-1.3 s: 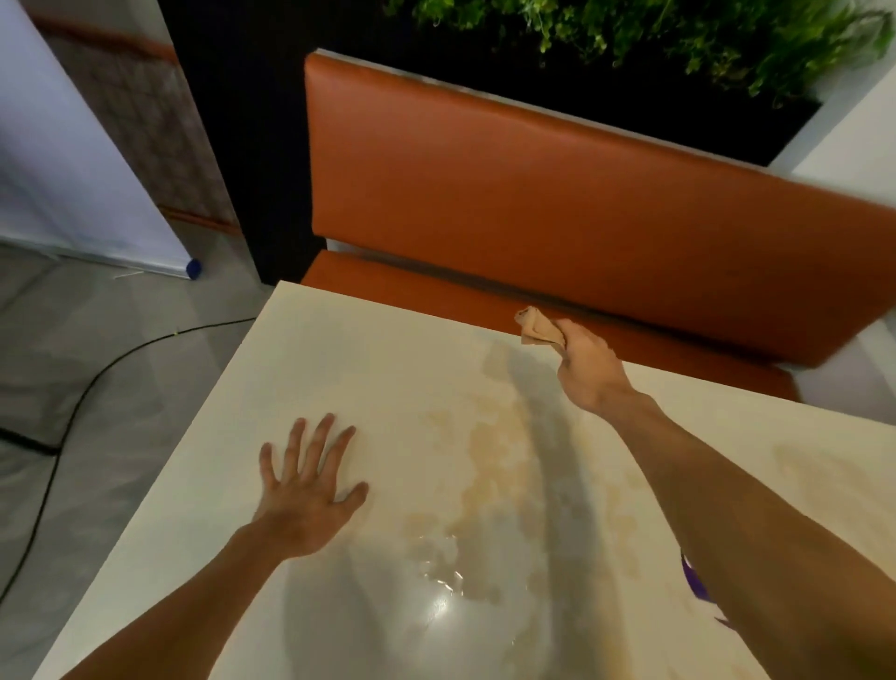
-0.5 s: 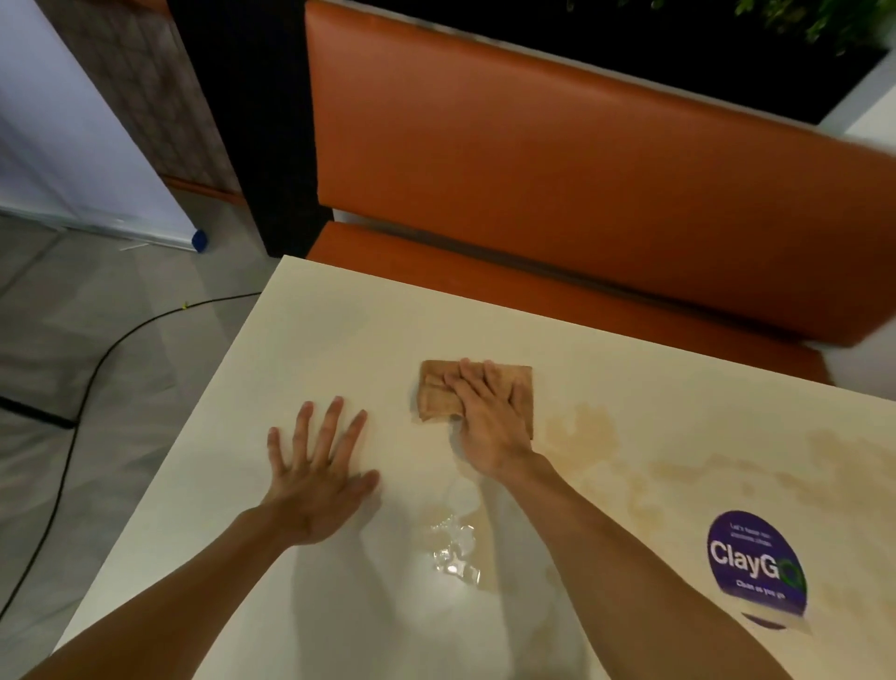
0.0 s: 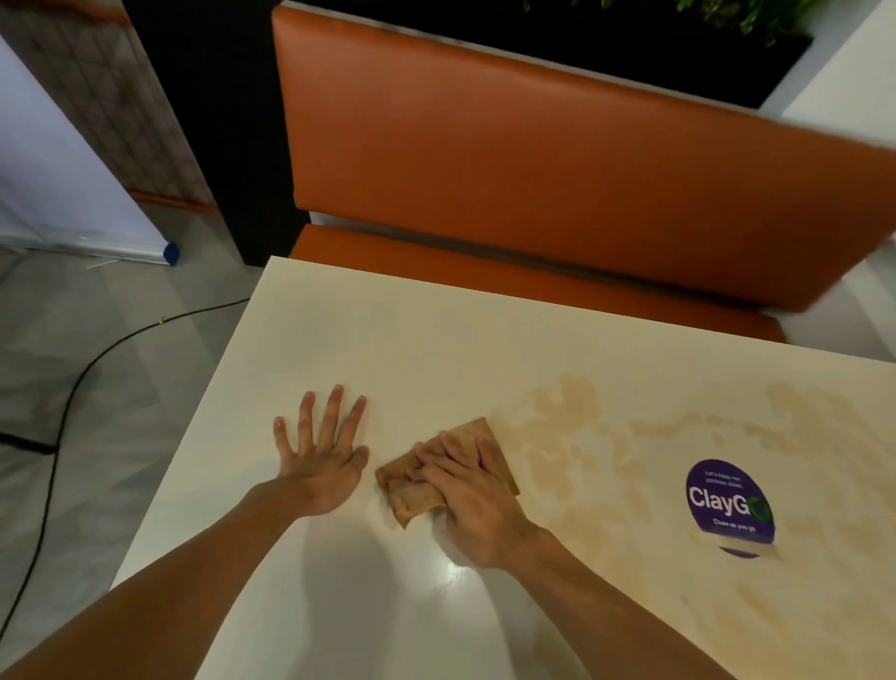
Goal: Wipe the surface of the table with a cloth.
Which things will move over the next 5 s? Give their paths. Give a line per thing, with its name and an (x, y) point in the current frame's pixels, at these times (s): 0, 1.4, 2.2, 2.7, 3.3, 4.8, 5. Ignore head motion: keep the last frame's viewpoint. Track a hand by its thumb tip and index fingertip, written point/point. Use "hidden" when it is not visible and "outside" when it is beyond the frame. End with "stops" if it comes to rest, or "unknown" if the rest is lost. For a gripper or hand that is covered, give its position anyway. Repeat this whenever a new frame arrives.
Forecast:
brown folded cloth: (447, 471) (566, 396) (449, 519) (434, 621) (463, 515) outside outside
left hand: (360, 442)/(350, 394) (365, 449)/(358, 401) (363, 443)/(352, 394) (369, 446)/(362, 399) (364, 447)/(359, 400) (364, 445)/(358, 401) (366, 451)/(363, 407)
right hand: (435, 495)/(411, 465) (532, 412)/(559, 360) (437, 536)/(417, 488) (415, 640)/(392, 592) (465, 540)/(438, 483) outside outside

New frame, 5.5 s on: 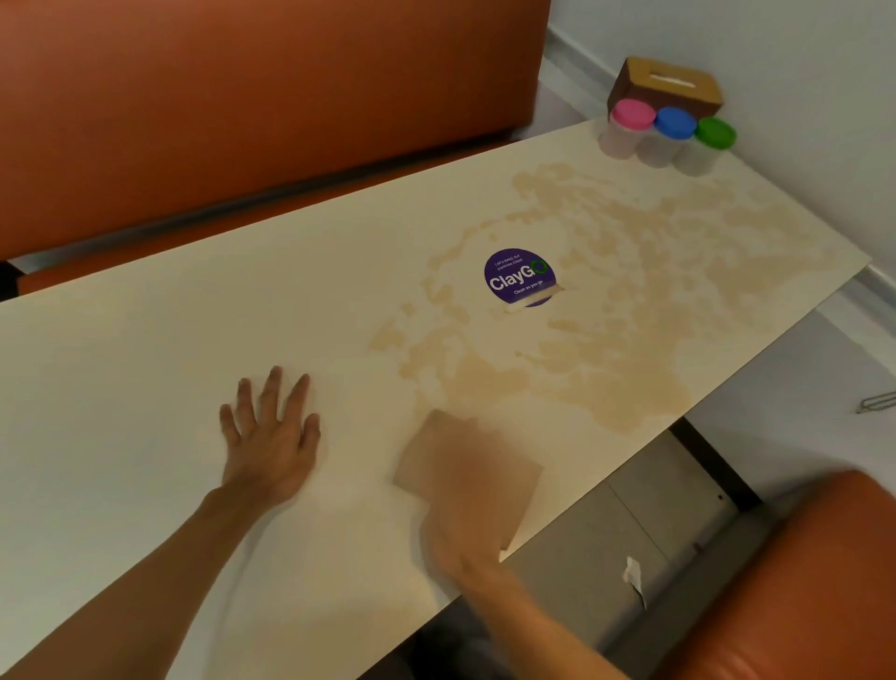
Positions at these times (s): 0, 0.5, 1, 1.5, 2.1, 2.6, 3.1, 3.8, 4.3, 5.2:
brown folded cloth: (468, 474) (387, 466) (293, 429) (345, 420) (448, 495) (346, 308) (379, 379) (479, 501) (267, 600) (538, 457)
left hand: (310, 418)/(300, 376) (296, 481)/(311, 437) (303, 407)/(321, 420) (359, 441)/(360, 384) (478, 478)/(461, 445) (342, 334)/(348, 293) (387, 406)/(392, 348) (491, 523)/(501, 459) (300, 639)/(268, 573) (567, 452)/(541, 408)
right hand: (447, 489)/(459, 415) (393, 495)/(386, 436) (373, 392)/(349, 390) (522, 361)/(501, 351) (510, 339)/(491, 332) (496, 353)/(481, 306) (496, 345)/(481, 300) (499, 346)/(484, 299) (499, 347)/(485, 304) (503, 350)/(488, 320)

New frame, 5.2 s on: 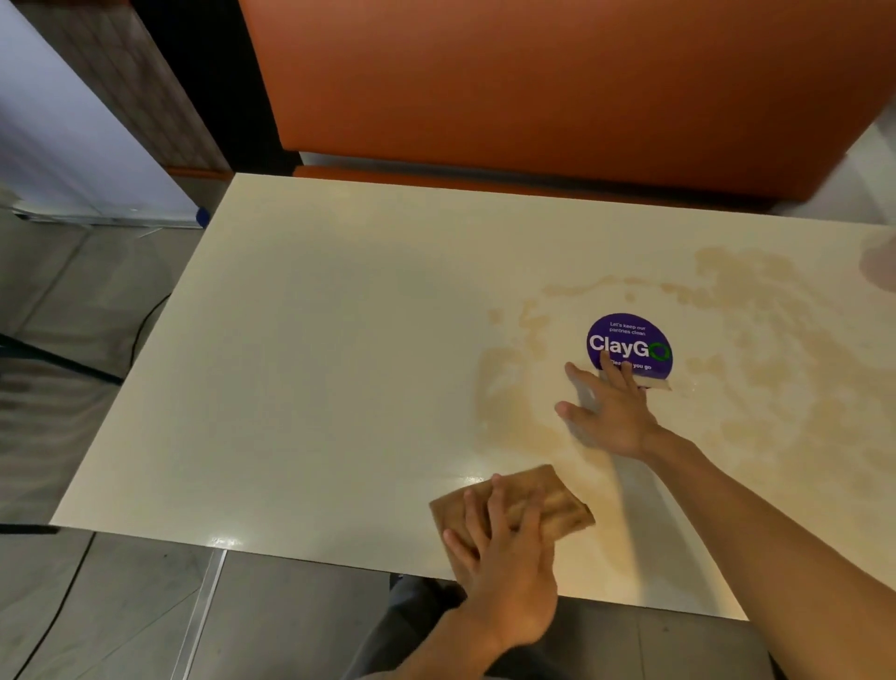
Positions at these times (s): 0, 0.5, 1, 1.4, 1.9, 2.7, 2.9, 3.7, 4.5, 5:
brown folded cloth: (511, 516) (531, 431) (624, 269) (585, 223) (566, 262) (506, 324) (495, 352) (524, 327) (457, 442) (477, 346)
left hand: (542, 535)/(547, 476) (520, 376)/(536, 389) (450, 335)/(428, 292) (453, 329)/(432, 287) (448, 330)/(428, 291) (442, 329)/(426, 287) (440, 330)/(425, 289) (435, 329)/(428, 291) (429, 331)/(423, 293) (432, 336)/(428, 296)
right hand: (558, 401)/(569, 366) (528, 401)/(498, 404) (617, 258)/(607, 251) (587, 257)/(587, 208) (541, 280)/(545, 238) (498, 344)/(480, 306) (495, 377)/(468, 339) (505, 349)/(506, 298) (443, 470)/(426, 417) (497, 373)/(464, 322)

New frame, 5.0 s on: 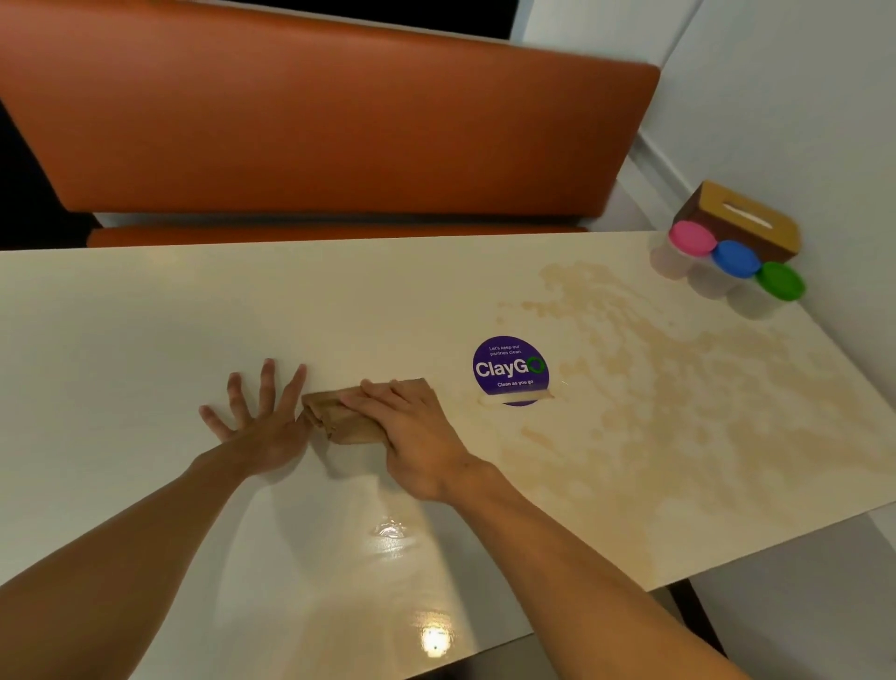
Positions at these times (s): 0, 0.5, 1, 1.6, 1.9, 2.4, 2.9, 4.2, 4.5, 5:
brown folded cloth: (368, 412) (390, 523) (473, 638) (637, 555) (587, 583) (466, 628) (480, 456) (435, 561) (494, 639) (522, 561)
left hand: (314, 409)/(300, 366) (310, 405)/(297, 366) (304, 415)/(293, 376) (402, 473)/(396, 420) (403, 476)/(398, 421) (405, 474)/(401, 421) (372, 459)/(394, 421) (318, 467)/(325, 428) (333, 474)/(343, 441) (426, 539)/(449, 505)
right hand: (396, 435)/(348, 391) (410, 554)/(357, 523) (491, 657)/(444, 621) (619, 579)/(649, 516) (559, 611)/(595, 538) (459, 659)/(449, 566) (478, 485)/(456, 422) (457, 594)/(396, 551) (523, 675)/(450, 651) (515, 551)/(493, 531)

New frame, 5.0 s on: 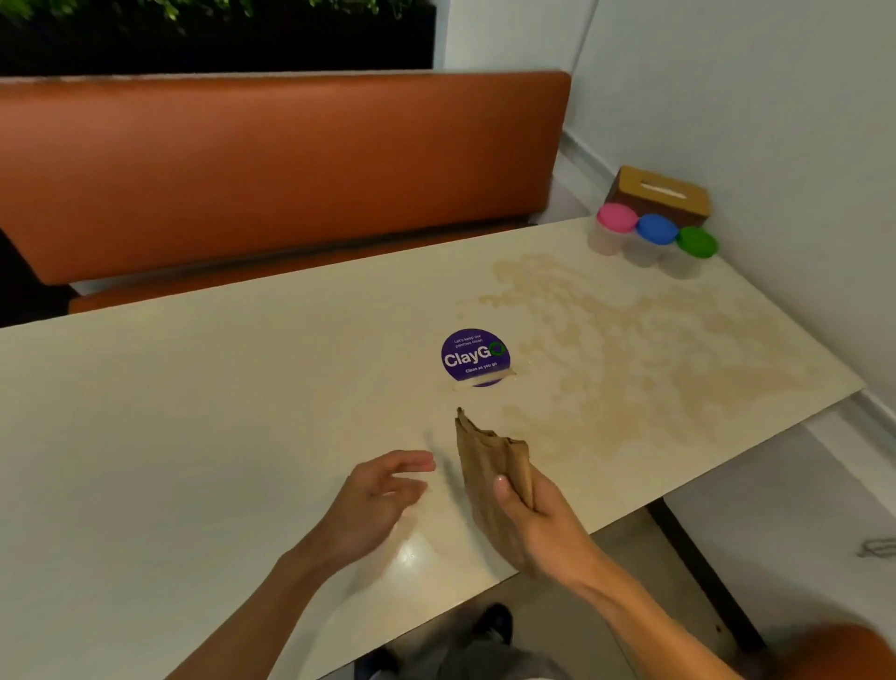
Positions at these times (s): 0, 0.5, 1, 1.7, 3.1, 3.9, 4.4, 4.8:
brown folded cloth: (494, 481) (422, 394) (410, 253) (496, 298) (565, 223) (514, 250) (505, 281) (582, 226)
left hand: (420, 486)/(434, 455) (433, 380)/(447, 361) (414, 269)/(405, 250) (514, 304)/(508, 271) (457, 280)/(419, 256) stops
right hand: (489, 475)/(468, 462) (454, 346)/(425, 358) (562, 292)/(549, 286) (570, 306)/(555, 283) (562, 224)/(557, 201) (501, 264)/(492, 228) (496, 289)/(471, 276) (601, 246)/(581, 211)

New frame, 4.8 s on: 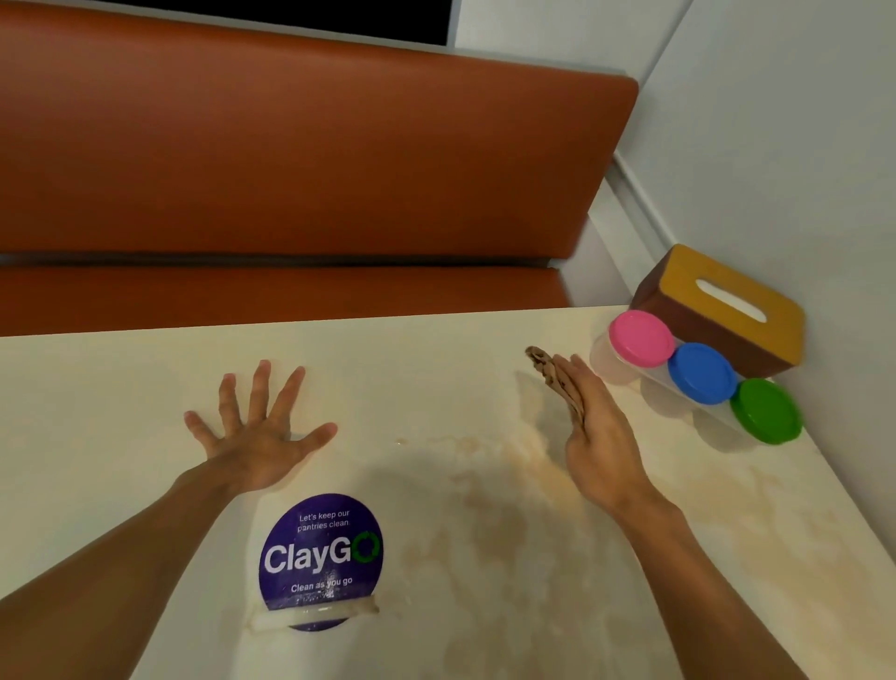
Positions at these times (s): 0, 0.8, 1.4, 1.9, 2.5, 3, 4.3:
brown folded cloth: (557, 381) (391, 431) (428, 358) (453, 488) (501, 595) (462, 548) outside
left hand: (331, 424)/(294, 363) (329, 425)/(292, 364) (332, 423)/(295, 362) (330, 421)/(292, 361) (332, 498)/(327, 445) (367, 587)/(343, 513) (350, 582)/(342, 526)
right hand: (579, 424)/(561, 356) (367, 443)/(363, 378) (443, 382)/(427, 342) (463, 516)/(406, 489) (511, 627)/(447, 595) (469, 581)/(409, 532) outside

